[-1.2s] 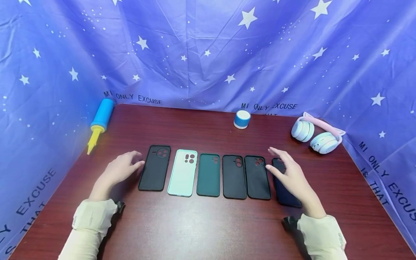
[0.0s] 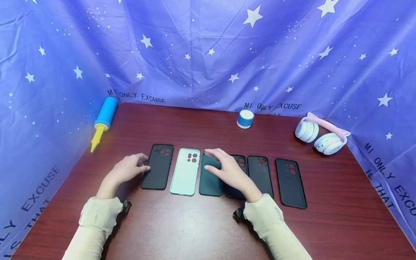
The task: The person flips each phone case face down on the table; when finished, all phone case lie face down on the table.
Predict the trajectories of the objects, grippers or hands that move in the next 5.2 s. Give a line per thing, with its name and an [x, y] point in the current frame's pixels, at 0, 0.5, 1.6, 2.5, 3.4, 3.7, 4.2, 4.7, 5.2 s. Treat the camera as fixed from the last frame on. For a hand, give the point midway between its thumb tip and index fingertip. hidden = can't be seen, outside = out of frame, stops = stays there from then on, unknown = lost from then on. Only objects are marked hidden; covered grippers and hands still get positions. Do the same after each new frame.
right hand: [207, 160] [189, 162] [168, 168] [163, 168] [159, 169] [159, 166] [159, 166] [166, 163] [170, 167]

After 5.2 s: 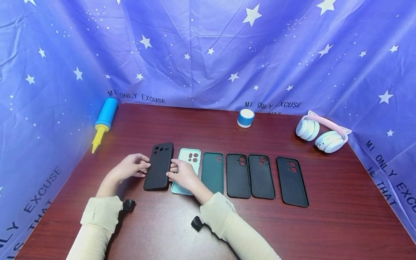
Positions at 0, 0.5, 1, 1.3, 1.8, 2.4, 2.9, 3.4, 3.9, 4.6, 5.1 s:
left hand: [152, 165] [151, 165] [153, 161] [164, 160] [177, 163] [182, 162] [178, 158] [178, 160] [180, 159] [185, 159] [186, 161]
right hand: [170, 167] [169, 167] [181, 162] [192, 161] [198, 162] [197, 162] [196, 163] [192, 165] [190, 169] [189, 164] [190, 163]

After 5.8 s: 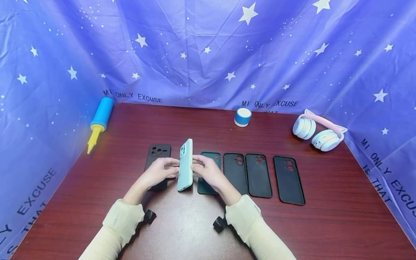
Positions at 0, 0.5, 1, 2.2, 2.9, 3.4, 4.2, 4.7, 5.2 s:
left hand: [182, 166] [179, 165] [177, 163] [195, 161] [205, 163] [205, 161] [206, 162] [204, 158] [204, 158]
right hand: [192, 161] [196, 161] [196, 164] [219, 161] stops

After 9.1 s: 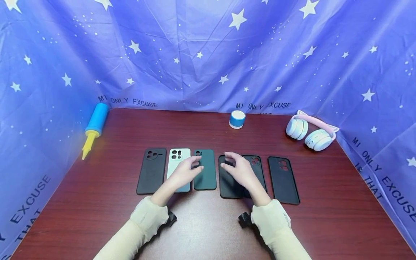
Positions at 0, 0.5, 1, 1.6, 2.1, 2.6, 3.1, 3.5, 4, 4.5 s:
black phone case with oval camera cutout: [230, 176] [230, 176] [230, 176] [230, 172] [231, 172] [230, 172] [229, 170] [229, 170] [231, 169] [232, 168]
left hand: [205, 162] [218, 165] [225, 169] [228, 165] [227, 163] [224, 161] [224, 163] [225, 163] [228, 162] [231, 164]
right hand: [227, 159] [238, 162] [240, 163] [239, 160] [240, 159] [240, 160] [238, 160] [235, 164] [234, 161] [234, 159]

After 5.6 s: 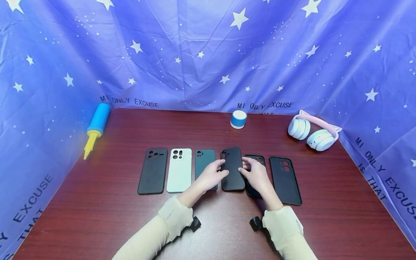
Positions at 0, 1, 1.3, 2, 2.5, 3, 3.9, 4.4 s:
black phone case with square camera cutout: [256, 176] [256, 176] [256, 176] [257, 177] [258, 174] [257, 171] [258, 169] [259, 168]
right hand: [244, 163] [254, 159] [265, 159] [269, 166] [268, 165] [268, 165] [262, 161] [261, 159]

